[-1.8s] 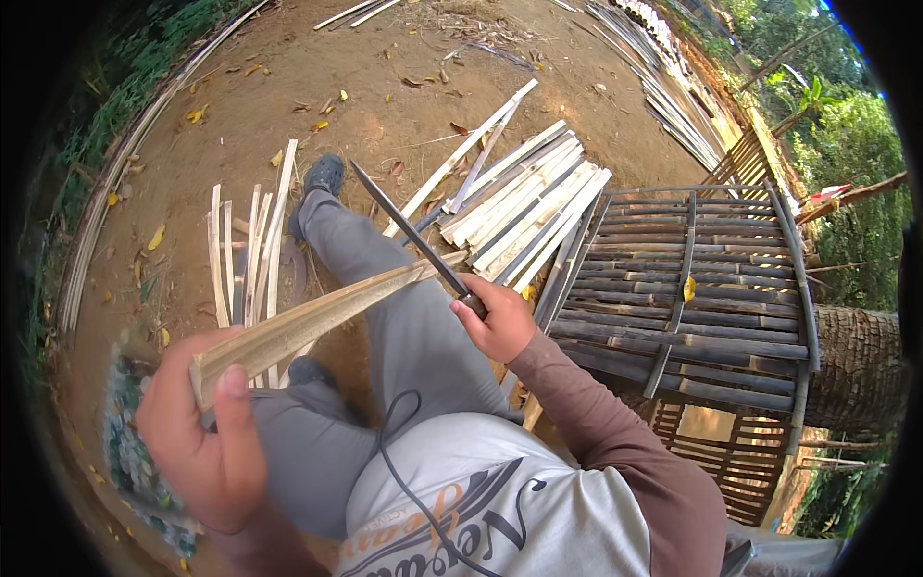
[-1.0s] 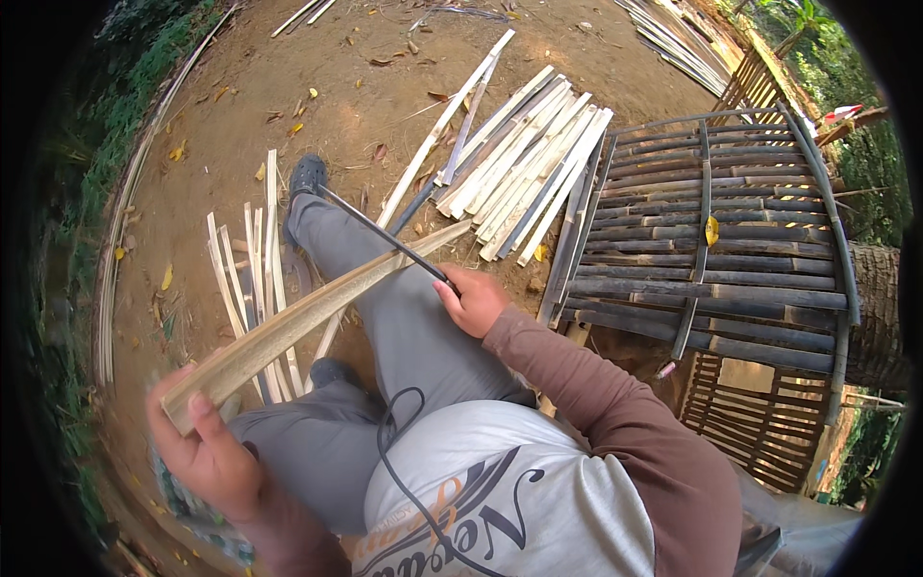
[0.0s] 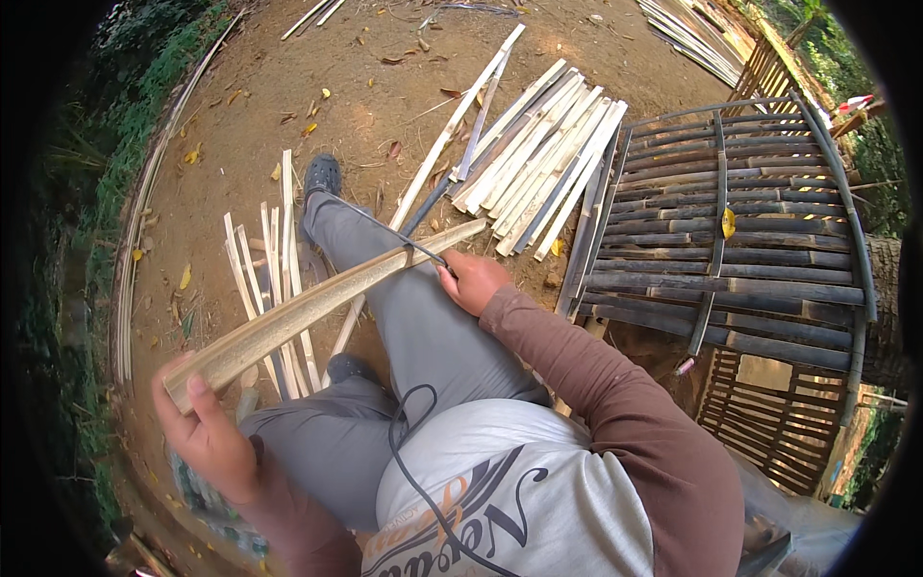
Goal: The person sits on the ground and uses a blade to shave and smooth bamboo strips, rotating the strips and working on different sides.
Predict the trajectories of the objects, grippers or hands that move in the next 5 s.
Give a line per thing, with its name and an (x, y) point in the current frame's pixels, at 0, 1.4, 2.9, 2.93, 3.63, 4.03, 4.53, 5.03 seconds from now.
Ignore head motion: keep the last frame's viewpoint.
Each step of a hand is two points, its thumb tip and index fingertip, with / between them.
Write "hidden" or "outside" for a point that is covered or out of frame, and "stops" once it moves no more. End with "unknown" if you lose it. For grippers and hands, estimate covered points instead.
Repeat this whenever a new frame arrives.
pale bamboo strip: (335, 291) (331, 272) (322, 271) (320, 271) (330, 266) (318, 252) (326, 244) (316, 242)
machete with wooden handle: (398, 235) (442, 232) (395, 226) (387, 230) (494, 236) (473, 230) (480, 231) (459, 237)
left hand: (190, 379)/(185, 356) (162, 343)/(161, 321) (164, 334)/(166, 312) (165, 333)/(167, 311) (170, 312)/(171, 288) (153, 286)/(156, 270) (149, 271)/(152, 260) (143, 263)/(146, 255)
right hand: (441, 270)/(451, 267) (465, 263)/(473, 263) (434, 262)/(443, 260) (438, 263)/(446, 261) (489, 254)/(497, 256) (483, 259)/(491, 260) (483, 255)/(492, 257) (470, 256)/(479, 257)

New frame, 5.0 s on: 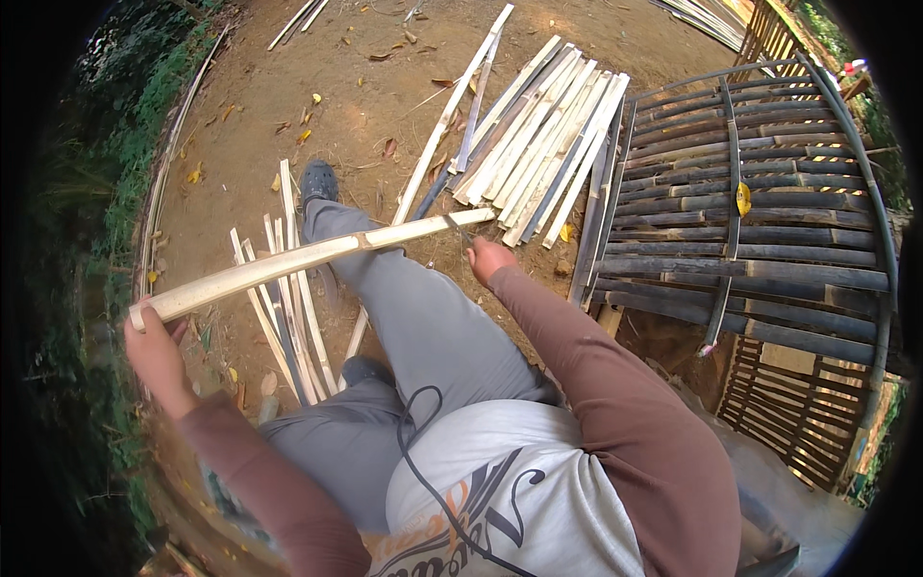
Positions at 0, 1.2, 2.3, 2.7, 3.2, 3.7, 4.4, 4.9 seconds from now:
pale bamboo strip: (309, 257) (301, 266) (369, 355) (356, 366) (351, 376) (355, 374) (351, 380) (349, 379)
machete with wooden handle: (460, 232) (480, 236) (453, 245) (438, 250) (484, 228) (500, 198) (489, 212) (466, 221)
left hand: (145, 302)/(149, 292) (123, 328)/(125, 312) (249, 539)/(229, 522) (273, 456)/(262, 471) stops
right hand: (474, 251)/(483, 251) (490, 258)/(497, 260) (467, 266)/(480, 262) (480, 277)/(488, 261) (519, 257)/(542, 261) (518, 233)/(521, 261) (508, 245)/(528, 254) (501, 236)/(520, 244)

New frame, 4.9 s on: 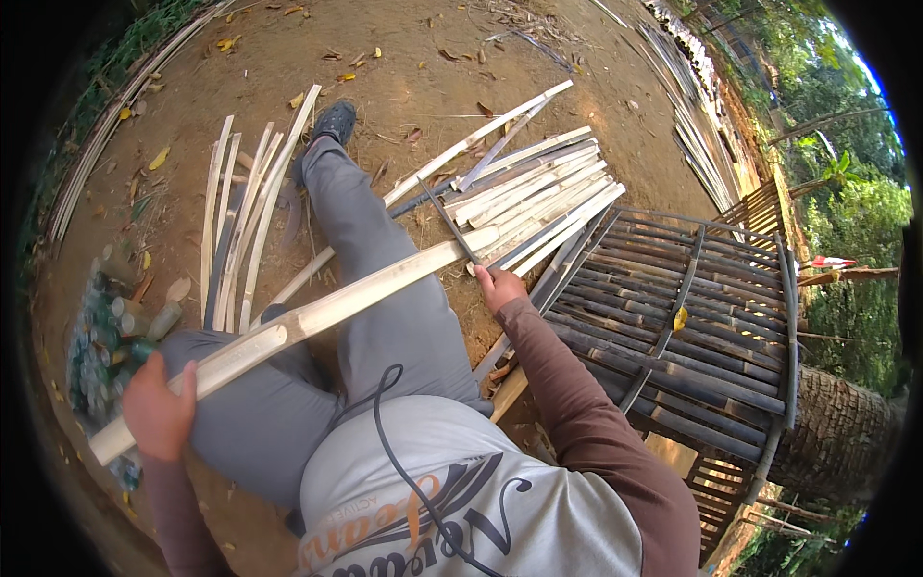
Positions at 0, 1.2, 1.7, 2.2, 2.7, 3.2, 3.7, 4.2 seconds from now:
pale bamboo strip: (306, 322) (311, 323) (319, 329) (323, 327) (324, 330) (324, 329) (336, 327) (351, 324)
machete with wooden handle: (459, 235) (473, 259) (434, 274) (468, 249) (439, 266) (468, 252) (480, 250) (514, 244)
left hand: (187, 366)/(164, 375) (204, 404)/(169, 393) (234, 410)/(191, 407) (231, 410)/(190, 409) (237, 411)/(194, 410) (242, 409)/(199, 407) (245, 407)/(202, 404) (253, 410)/(208, 405)
right hand: (486, 262)/(490, 277) (491, 297)/(491, 322) (470, 313)/(484, 322) (480, 291)/(490, 305) (467, 301)/(481, 309) (474, 292)/(483, 306) (492, 287)/(497, 297) (512, 282)/(516, 299)

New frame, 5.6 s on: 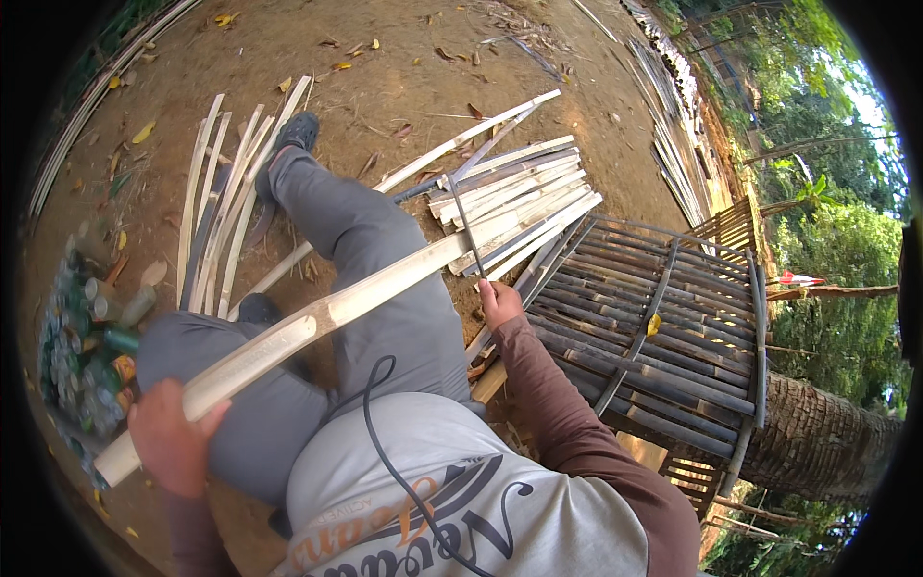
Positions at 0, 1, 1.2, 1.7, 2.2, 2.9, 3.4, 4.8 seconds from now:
pale bamboo strip: (326, 314) (305, 320) (304, 306) (317, 289) (320, 282) (321, 288) (316, 293) (309, 303)
machete with wooden handle: (469, 235) (544, 242) (544, 222) (430, 265) (399, 261) (533, 223) (488, 229) (507, 233)
left hand: (225, 403)/(177, 400) (211, 415)/(178, 401) (195, 399)/(167, 391) stops
right hand: (488, 274)/(492, 286) (551, 260)/(533, 284) (553, 247)/(537, 276) (460, 308)/(474, 320) (447, 296)/(461, 307) (527, 247)/(520, 255) (513, 254)/(503, 239) (508, 262)/(507, 244)

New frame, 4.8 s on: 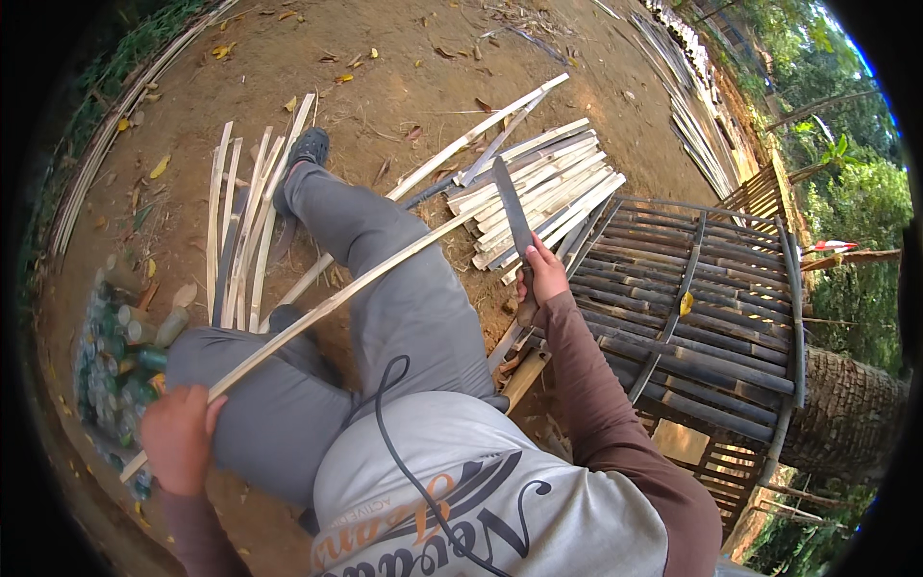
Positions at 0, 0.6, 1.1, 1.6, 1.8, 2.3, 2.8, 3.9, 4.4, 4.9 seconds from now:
pale bamboo strip: (322, 310) (310, 316) (311, 316) (313, 319) (317, 317) (313, 317) (317, 316) (323, 317) (325, 281) (299, 169)
machete with wooden handle: (516, 224) (460, 245) (406, 288) (428, 260) (492, 238) (481, 234) (440, 256) (461, 244) (530, 193) (494, 114)
left hand: (216, 402)/(195, 407) (215, 406)/(194, 409) (217, 404)/(195, 409) (216, 411)/(195, 416) (220, 409)/(198, 417) (220, 409)/(199, 417) (218, 410)/(196, 416) (227, 409)/(206, 416) (223, 402)/(203, 383) (172, 326)/(146, 294)
right hand: (520, 252)/(519, 234) (488, 274)/(481, 253) (446, 308)/(436, 281) (469, 295)/(461, 268) (498, 266)/(496, 245) (492, 265)/(496, 241) (469, 291)/(458, 266) (478, 278)/(472, 252) (503, 230)/(504, 235) (445, 129)/(459, 131)

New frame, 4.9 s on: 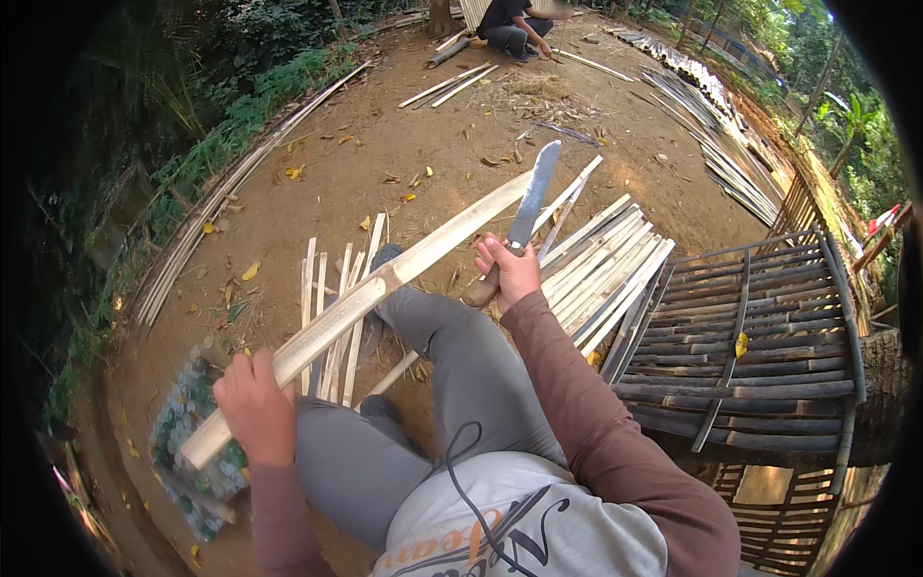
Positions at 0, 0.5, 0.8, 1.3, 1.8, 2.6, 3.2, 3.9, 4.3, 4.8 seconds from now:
pale bamboo strip: (384, 280) (392, 284) (404, 283) (374, 299) (370, 341) (359, 169) (248, 160) (281, 215) (382, 374) (422, 401)
machete with wooden handle: (525, 219) (516, 210) (533, 191) (512, 194) (516, 242) (554, 168) (439, 179) (503, 180) (514, 253) (449, 353)
left hand: (283, 388)/(267, 359) (283, 385)/(266, 363) (324, 395)/(298, 376) (343, 351)/(335, 345) (342, 371)/(339, 374) (334, 212)/(331, 204) (264, 161)/(286, 146) (144, 226)/(161, 205) (314, 400)/(304, 384) (386, 432)/(379, 418)
right hand: (489, 240)/(502, 238) (476, 232)/(494, 232) (487, 219)/(507, 220) (503, 239)/(508, 249) (534, 259)/(548, 264) (519, 192)/(521, 200) (421, 258)/(439, 253) (509, 254)/(519, 250) (534, 299)/(545, 297) (508, 385)/(514, 380)

